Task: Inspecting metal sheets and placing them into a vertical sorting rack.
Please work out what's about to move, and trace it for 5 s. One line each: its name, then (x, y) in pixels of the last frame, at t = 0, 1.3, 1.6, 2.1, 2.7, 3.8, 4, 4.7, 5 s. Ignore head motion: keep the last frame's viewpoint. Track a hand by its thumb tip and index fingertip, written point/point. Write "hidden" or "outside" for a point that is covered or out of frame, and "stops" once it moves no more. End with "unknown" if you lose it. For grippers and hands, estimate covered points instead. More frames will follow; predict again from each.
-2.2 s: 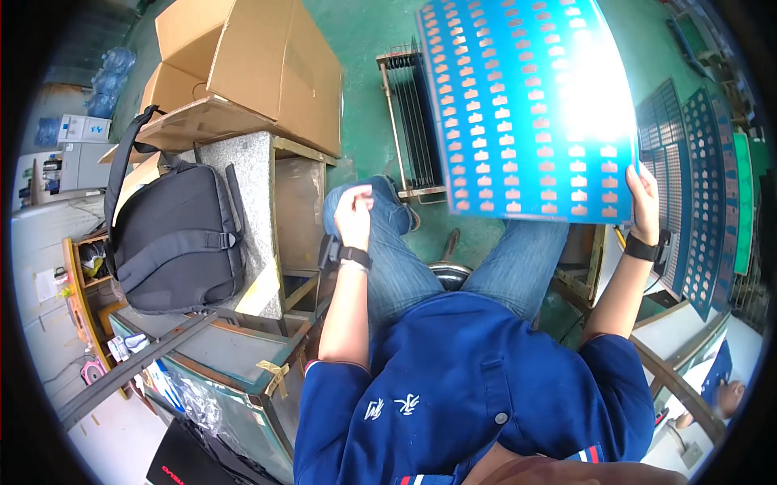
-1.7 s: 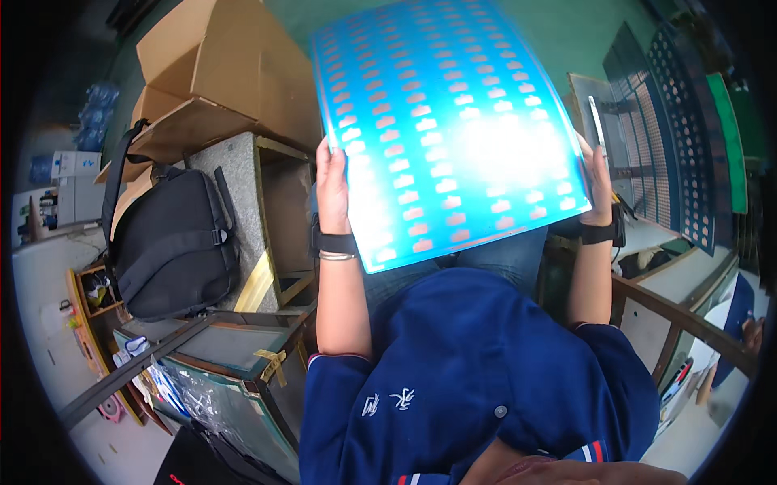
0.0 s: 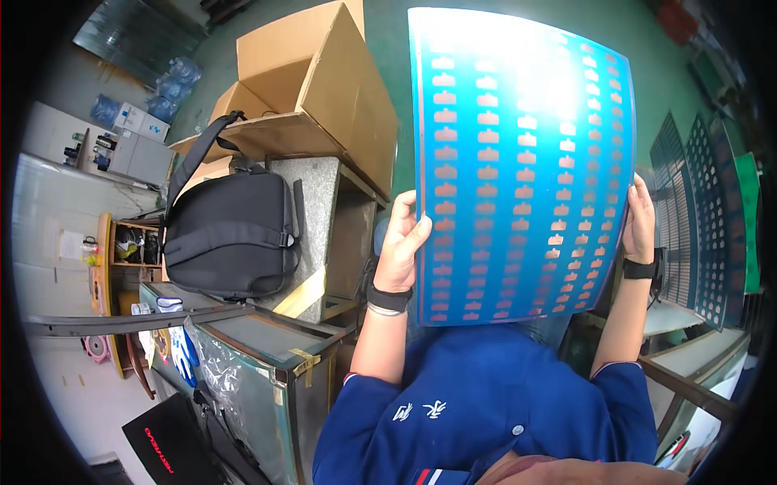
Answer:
blue sheet with copper patterns: (524, 176) (501, 157) (501, 186) (512, 217) (515, 219) (495, 211) (500, 206) (509, 215) (510, 215)
left hand: (430, 217)/(427, 191) (424, 235)/(422, 207) (384, 229)/(392, 212) (375, 225)/(385, 209) (362, 226)/(371, 212) (364, 237)/(369, 219) (363, 235)/(368, 222) (380, 224)/(371, 202) (350, 220)/(359, 200)
right hand: (631, 186)/(623, 171) (610, 200)/(601, 179) (666, 209)/(648, 189) (640, 217)/(623, 211) (640, 213)/(621, 195) (628, 221)/(621, 203) (633, 220)/(627, 201) (635, 211)/(626, 199) (645, 212)/(633, 192)

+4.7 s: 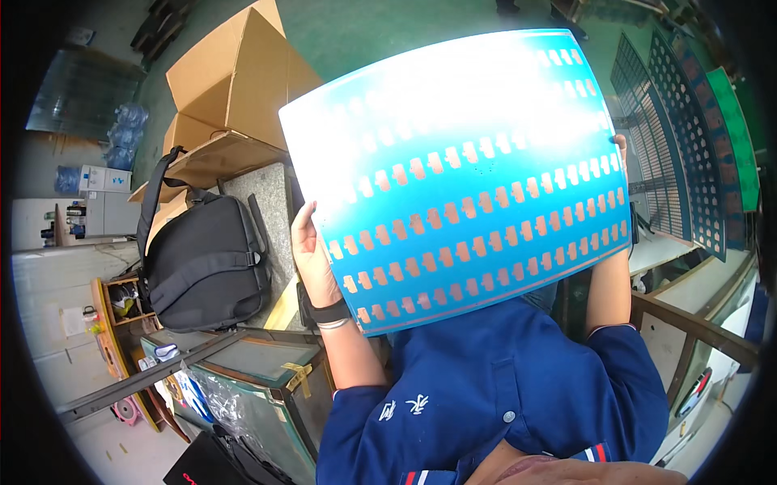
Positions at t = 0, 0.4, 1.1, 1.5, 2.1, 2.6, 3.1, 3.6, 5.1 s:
blue sheet with copper patterns: (461, 182) (459, 184) (470, 172) (475, 109) (476, 96) (467, 105) (451, 112) (449, 120) hidden
left hand: (327, 226)/(313, 206) (296, 231)/(302, 207) (331, 222)/(327, 209) (402, 188)/(402, 172) (388, 230)/(393, 225) (387, 229)/(392, 222) (388, 232)/(394, 226) (391, 231)/(396, 224) (334, 200)/(342, 181)
right hand: (604, 145)/(592, 135) (616, 146)/(598, 126) (617, 136)/(600, 124) (539, 191)/(527, 163) (517, 153)/(522, 137) (500, 138)/(502, 113) (460, 158)/(459, 144) (461, 165)/(464, 154) (582, 172)/(562, 159)

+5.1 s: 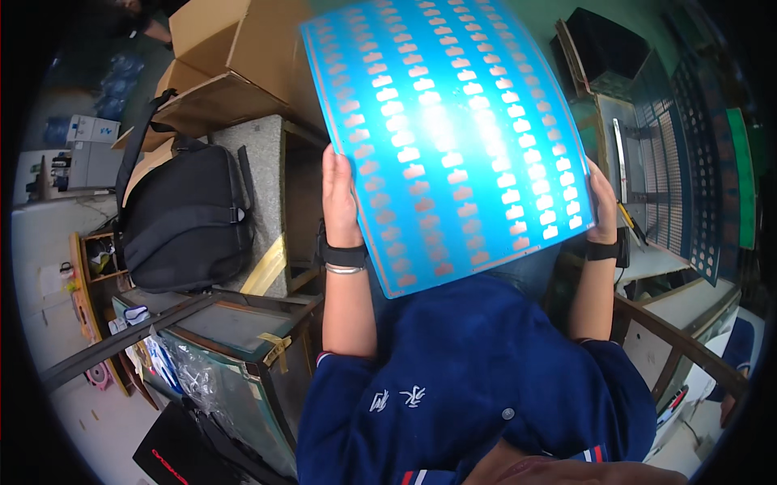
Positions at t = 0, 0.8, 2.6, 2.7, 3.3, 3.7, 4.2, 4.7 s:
blue sheet with copper patterns: (452, 136) (510, 188) (479, 128) (478, 133) (478, 129) (500, 201) (494, 176) (482, 176)
left hand: (341, 154)/(352, 135) (369, 147)/(355, 131) (333, 181)/(347, 191) (330, 181)/(341, 186) (311, 188)/(322, 187) (315, 177)/(315, 161) (324, 182)/(332, 157) (321, 187)/(329, 164)
right hand: (599, 170)/(580, 154) (596, 124)/(596, 111) (626, 166)/(618, 150) (623, 167)/(616, 151) (622, 169)/(613, 149) (632, 144)/(628, 132) (640, 162)/(621, 135) (631, 162)/(608, 144)

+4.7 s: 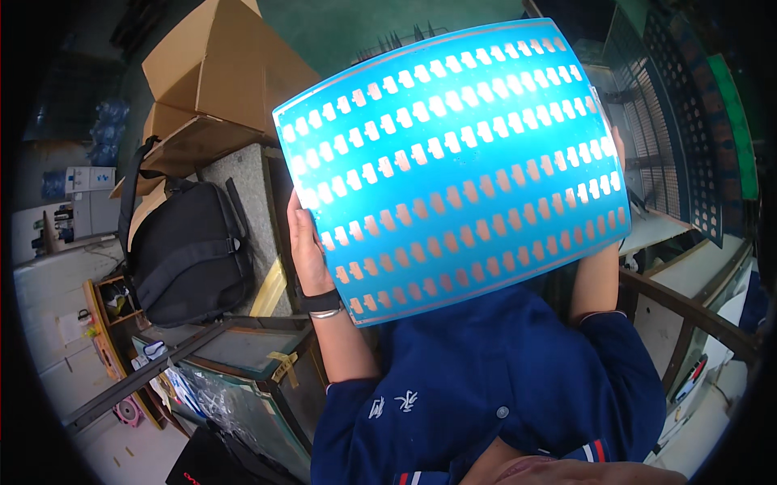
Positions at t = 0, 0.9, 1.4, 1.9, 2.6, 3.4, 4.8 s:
blue sheet with copper patterns: (454, 172) (422, 154) (436, 175) (432, 173) (428, 171) (443, 164) (452, 161)
left hand: (299, 210)/(305, 186) (276, 203)/(275, 184) (286, 194)/(299, 176) (285, 192)/(300, 173) (292, 183)/(310, 169) (292, 208)/(300, 191) (287, 213)/(290, 196)
right hand: (615, 129)/(587, 114) (593, 114)/(583, 102) (575, 129)/(564, 122) (575, 129)/(564, 120) (570, 136)/(561, 129) (581, 124)/(565, 114) (575, 121)/(560, 110)

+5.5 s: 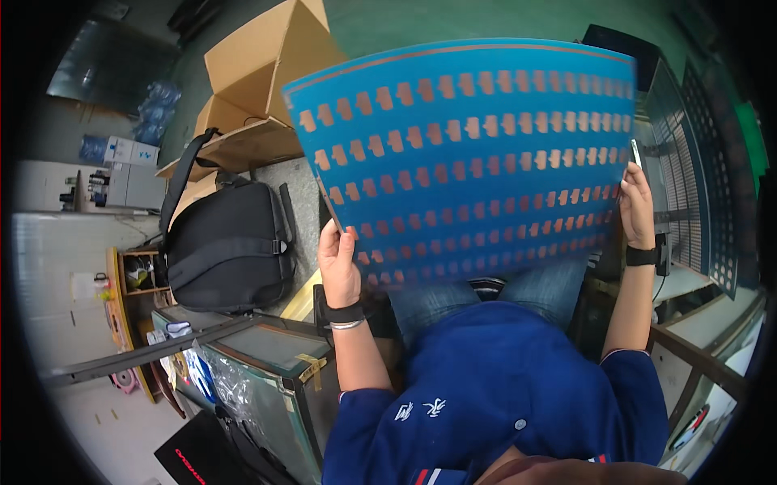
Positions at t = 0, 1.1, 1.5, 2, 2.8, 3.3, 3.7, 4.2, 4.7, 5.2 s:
blue sheet with copper patterns: (480, 167) (532, 116) (510, 104) (501, 114) hidden hidden hidden hidden hidden hidden
blue sheet with copper patterns: hidden hidden hidden hidden (489, 129) (531, 113) (484, 167) (488, 173) (463, 133) (477, 179)
left hand: (348, 234)/(343, 214) (464, 195)/(469, 189) (400, 232)/(401, 222) (396, 233)/(400, 226) (400, 231)/(405, 226) (398, 223)/(403, 215) (387, 198)/(397, 180) (372, 215)/(382, 192) (384, 227)/(385, 206) (330, 235)/(340, 223)
right hand: (622, 177)/(615, 162) (595, 178)/(591, 162) (546, 157)/(553, 143) (526, 141)/(530, 124) (491, 173)/(492, 172) (621, 147)/(610, 138) (614, 195)/(599, 181) (608, 186)/(588, 170) (573, 182)/(561, 160) (634, 173)/(623, 152)

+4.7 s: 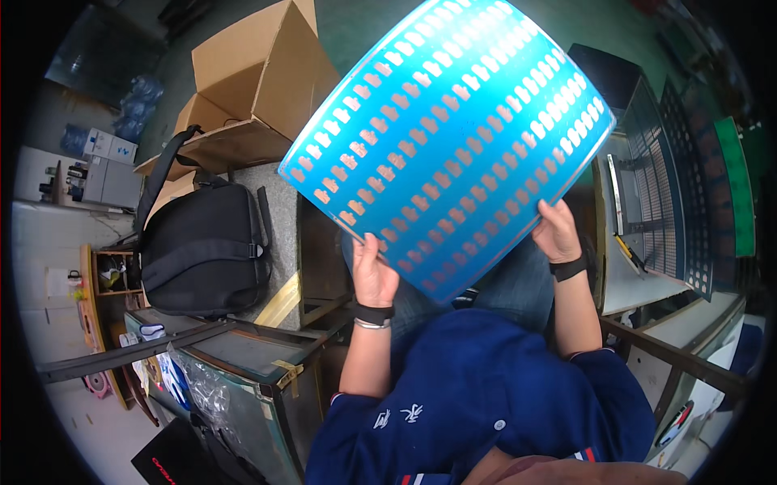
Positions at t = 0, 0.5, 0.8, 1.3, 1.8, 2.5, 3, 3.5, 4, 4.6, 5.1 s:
blue sheet with copper patterns: (447, 145) (459, 190) (457, 197) (470, 209) (449, 195) (445, 174) (441, 154) (435, 174) (477, 218) (480, 208) (462, 139)
left hand: (365, 234)/(366, 214) (311, 240)/(320, 229) (310, 248)/(308, 237) (328, 239)/(334, 213) (349, 233)/(349, 211) (353, 242)/(338, 216) (331, 242)/(324, 218) (299, 244)/(301, 232) (336, 243)/(328, 227) (334, 237)/(338, 218) (409, 219)/(400, 196)
right hand: (551, 196)/(540, 174) (610, 187)/(600, 168) (607, 173)/(607, 160) (593, 182)/(586, 166) (607, 202)/(593, 183) (590, 210)/(584, 194) (580, 220)/(576, 195) (609, 187)/(586, 170) (601, 163)/(600, 144) (607, 176)/(592, 157) (561, 204)/(542, 186)

